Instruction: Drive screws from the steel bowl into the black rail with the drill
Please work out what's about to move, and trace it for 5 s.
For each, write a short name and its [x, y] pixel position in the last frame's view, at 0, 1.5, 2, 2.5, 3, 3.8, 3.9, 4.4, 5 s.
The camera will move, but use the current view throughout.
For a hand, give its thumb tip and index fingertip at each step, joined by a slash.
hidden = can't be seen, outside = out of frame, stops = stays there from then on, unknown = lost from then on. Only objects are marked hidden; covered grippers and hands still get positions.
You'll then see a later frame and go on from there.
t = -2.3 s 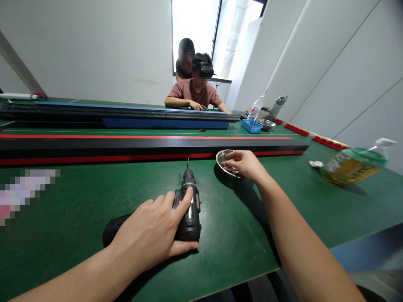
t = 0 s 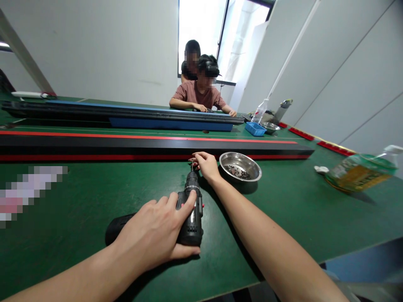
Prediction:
black cordless drill: [190, 219] [192, 208] [192, 207] [191, 210] stops
left hand: [196, 246]/[196, 194] [200, 234]/[194, 188] [199, 233]/[194, 187] [198, 234]/[194, 187] stops
right hand: [195, 155]/[191, 156] [195, 157]/[191, 160] [194, 158]/[190, 160] [198, 155]/[193, 156] [228, 152]/[226, 160] [227, 162]/[225, 171] [227, 162]/[225, 171] [228, 161]/[223, 164] [228, 167]/[226, 161]

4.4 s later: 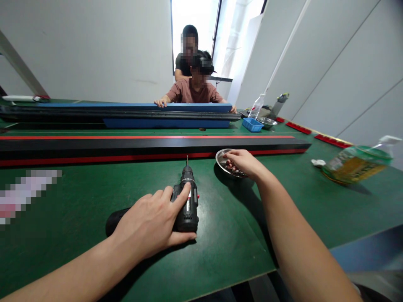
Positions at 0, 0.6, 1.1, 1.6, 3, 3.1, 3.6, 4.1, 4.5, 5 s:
small dark screw: hidden hidden hidden [212, 149] [189, 155] stops
right hand: [226, 157]/[221, 160] [226, 163]/[224, 157] [225, 160]/[224, 159] [214, 150]/[212, 150] [192, 147]/[188, 155] [194, 147]/[189, 154] [193, 150]/[189, 155] stops

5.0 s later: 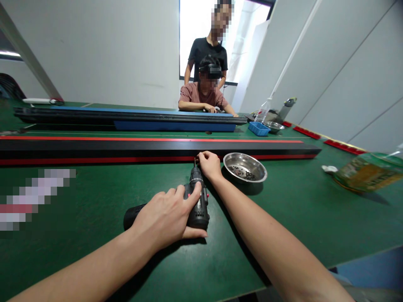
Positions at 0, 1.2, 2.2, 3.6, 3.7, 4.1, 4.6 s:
right hand: [200, 154]/[196, 158] [234, 158]/[235, 167] unknown

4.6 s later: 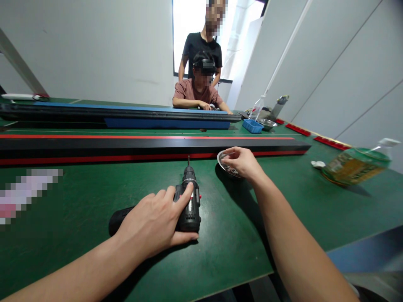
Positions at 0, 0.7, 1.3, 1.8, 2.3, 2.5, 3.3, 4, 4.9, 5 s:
small dark screw: hidden hidden hidden hidden [203, 155] [192, 155] [191, 157] stops
left hand: [196, 232]/[193, 185] [196, 231]/[193, 185] [196, 231]/[193, 185] [196, 231]/[193, 185] [196, 235]/[194, 187] [197, 238]/[195, 188] stops
right hand: [223, 161]/[222, 155] [223, 158]/[225, 151] [223, 158]/[225, 149] [222, 158]/[224, 149] [207, 158]/[204, 145] [194, 157]/[191, 147] [193, 157]/[194, 152] [195, 153]/[190, 155] [191, 154]/[188, 157] [191, 154]/[188, 157]

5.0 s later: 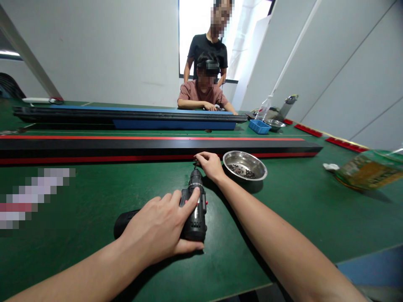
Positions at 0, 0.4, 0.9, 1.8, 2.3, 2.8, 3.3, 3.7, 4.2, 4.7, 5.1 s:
black cordless drill: [194, 215] [194, 215] [194, 215] [194, 215] [195, 213] [196, 211] [197, 206] [195, 207] [195, 211] stops
right hand: [196, 156]/[193, 158] [196, 156]/[193, 158] [195, 156]/[193, 158] [195, 156]/[193, 158] [195, 156]/[193, 158] [201, 154]/[197, 155] [198, 157]/[194, 159] [199, 154]/[195, 154] [237, 153]/[234, 163] [231, 173]/[227, 170] [229, 167]/[231, 171]

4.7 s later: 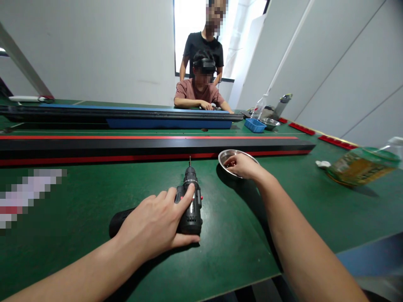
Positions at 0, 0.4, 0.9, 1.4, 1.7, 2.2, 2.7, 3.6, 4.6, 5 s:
small dark screw: hidden hidden hidden hidden hidden [226, 146] [193, 157] stops
right hand: [227, 171]/[223, 168] [226, 165]/[228, 169] [230, 156]/[230, 161] [229, 153]/[231, 156] [231, 151]/[231, 154] [226, 147]/[223, 147] [194, 154]/[191, 155] [193, 158]/[188, 157] stops

